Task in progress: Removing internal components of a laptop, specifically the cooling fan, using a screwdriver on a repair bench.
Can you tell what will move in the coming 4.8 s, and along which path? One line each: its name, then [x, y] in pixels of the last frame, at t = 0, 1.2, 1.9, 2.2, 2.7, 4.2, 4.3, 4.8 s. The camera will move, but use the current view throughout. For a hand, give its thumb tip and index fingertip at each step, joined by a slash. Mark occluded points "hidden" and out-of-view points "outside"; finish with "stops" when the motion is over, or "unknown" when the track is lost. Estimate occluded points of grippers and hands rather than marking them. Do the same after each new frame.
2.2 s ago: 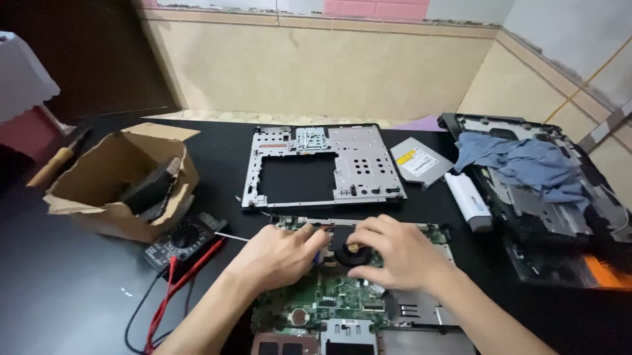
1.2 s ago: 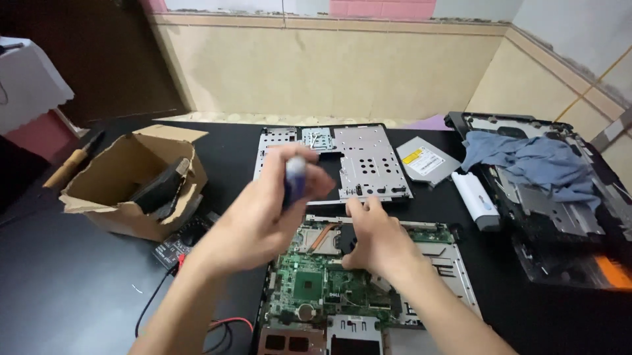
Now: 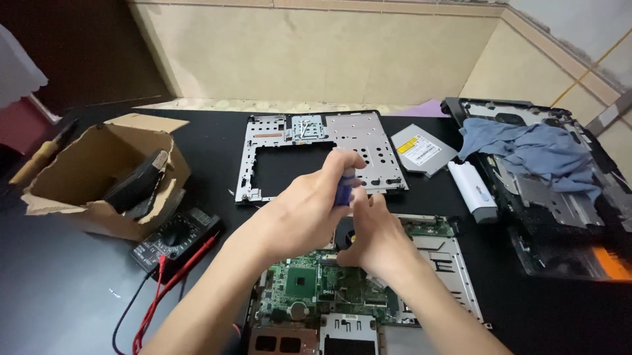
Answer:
blue-handled screwdriver: [344, 193] [335, 192] [334, 195] [335, 188] [329, 203] [320, 185] stops
left hand: [343, 208]/[356, 169] [345, 216]/[349, 170] [325, 211]/[344, 174] [340, 204]/[340, 158] [328, 211]/[350, 173] [333, 189]/[330, 156] stops
right hand: [338, 260]/[353, 197] [336, 264]/[349, 211] [333, 268]/[346, 214] [331, 268]/[342, 222] [332, 266]/[337, 213] [328, 267]/[338, 221] [327, 264]/[337, 219] [329, 269]/[342, 223]

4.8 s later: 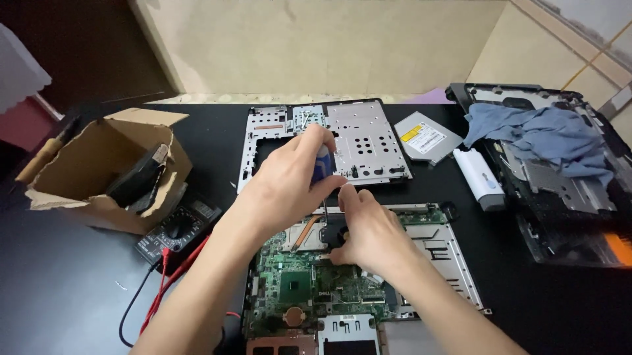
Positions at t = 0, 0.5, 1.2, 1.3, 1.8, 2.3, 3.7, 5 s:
blue-handled screwdriver: [322, 174] [322, 175] [320, 174] [319, 174] [316, 175] [338, 177] [326, 169] [191, 270]
laptop base with green motherboard and cooling fan: [354, 284] [354, 284] [354, 284] [354, 284] [354, 284] [354, 284] [354, 284] [367, 289]
left hand: [334, 179]/[330, 147] [332, 178]/[330, 146] [331, 178]/[329, 148] [328, 178]/[326, 149] [328, 187]/[320, 158] [344, 189]/[362, 153] [353, 172]/[331, 142] [288, 256]/[286, 225]
right hand: [331, 259]/[344, 213] [331, 257]/[346, 215] [328, 263]/[346, 216] [329, 262]/[345, 215] [334, 261]/[345, 215] [333, 259]/[339, 207] [335, 263]/[349, 209] [354, 260]/[368, 211]

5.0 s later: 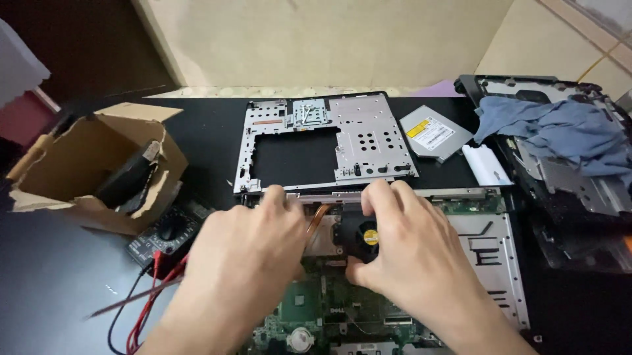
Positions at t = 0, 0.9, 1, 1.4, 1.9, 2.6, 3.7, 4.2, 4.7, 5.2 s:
blue-handled screwdriver: [178, 281] [281, 235] [281, 235] [275, 234] [318, 195] [331, 190] [340, 187] [339, 183] [335, 180] [331, 179]
left hand: [285, 264]/[282, 231] [287, 271]/[280, 235] [288, 271]/[280, 235] [287, 269]/[288, 229] [321, 211]/[326, 172] [334, 202]/[335, 174] [346, 197]/[351, 172] [346, 196]/[346, 168] [347, 194]/[340, 158] [340, 187]/[345, 149]
right hand: [356, 269]/[371, 216] [341, 270]/[363, 231] [342, 269]/[364, 231] [344, 271]/[365, 224] [344, 275]/[370, 230] [345, 276]/[375, 230] [349, 274]/[376, 227] [348, 276]/[374, 227] [348, 273]/[373, 222] [349, 275]/[372, 221]

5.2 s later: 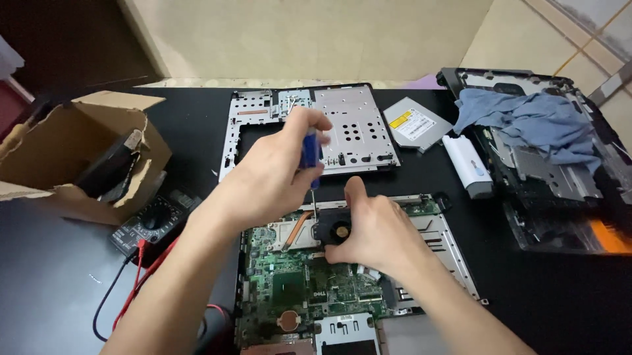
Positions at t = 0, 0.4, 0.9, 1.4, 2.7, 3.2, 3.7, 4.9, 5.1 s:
left hand: [318, 171]/[323, 133] [304, 173]/[311, 140] [310, 173]/[324, 139] [309, 169]/[323, 137] [314, 170]/[315, 144] [314, 177]/[331, 139] [313, 180]/[325, 136] [324, 180]/[313, 141] [319, 176]/[311, 145]
right hand: [329, 257]/[352, 206] [329, 257]/[350, 205] [330, 257]/[353, 209] [328, 258]/[352, 207] [271, 251]/[284, 238] [284, 247]/[290, 244] [265, 232]/[259, 227] [269, 255]/[264, 248] [266, 255]/[267, 249]

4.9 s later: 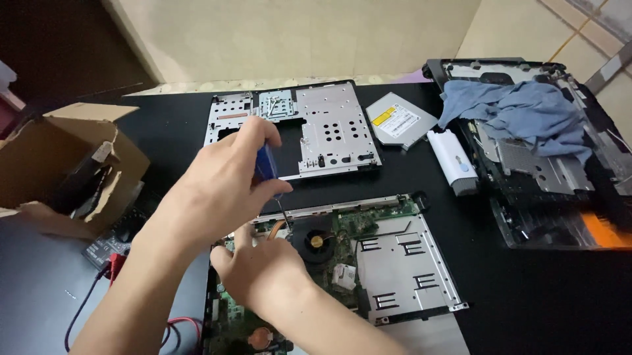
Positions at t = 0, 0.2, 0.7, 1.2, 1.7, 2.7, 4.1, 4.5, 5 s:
blue-handled screwdriver: [269, 173] [261, 173] [262, 174] [261, 180] [253, 182] [271, 188] [235, 250] [232, 245] [233, 241]
left hand: [284, 190]/[270, 149] [275, 187]/[264, 154] [290, 185]/[259, 153] [281, 187]/[267, 158] [274, 197]/[258, 164] [283, 200]/[272, 171] [244, 276]/[244, 238] [252, 280]/[241, 238] [253, 264]/[247, 235]
right hand: [239, 267]/[236, 259] [236, 267]/[237, 261] [243, 266]/[228, 245] [247, 260]/[219, 234] [275, 264]/[255, 256] [282, 266]/[292, 210] [290, 272]/[313, 223] [282, 278]/[310, 224] [299, 256]/[291, 226]

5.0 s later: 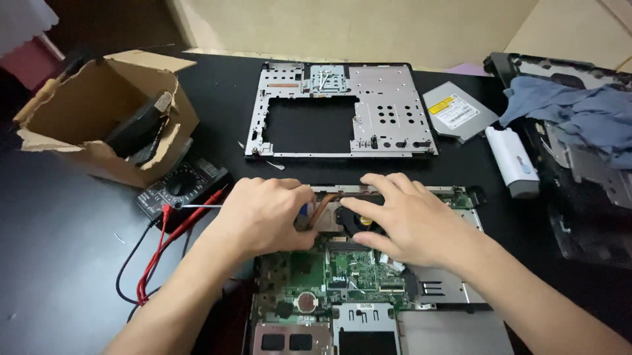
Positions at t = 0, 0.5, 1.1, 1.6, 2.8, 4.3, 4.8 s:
blue-handled screwdriver: [291, 209] [234, 167] [271, 172] [272, 164] [273, 169] [327, 164] [359, 171]
left hand: [311, 235]/[304, 205] [238, 171]/[237, 142] [284, 186]/[269, 147] [281, 180]/[268, 138] [294, 184]/[285, 134] [339, 193]/[340, 116] [367, 194]/[382, 117]
right hand: [359, 234]/[350, 203] [357, 224]/[337, 200] [357, 223]/[334, 199] [353, 234]/[327, 213] [310, 235]/[301, 202] [360, 229]/[348, 194] [355, 210]/[373, 142]

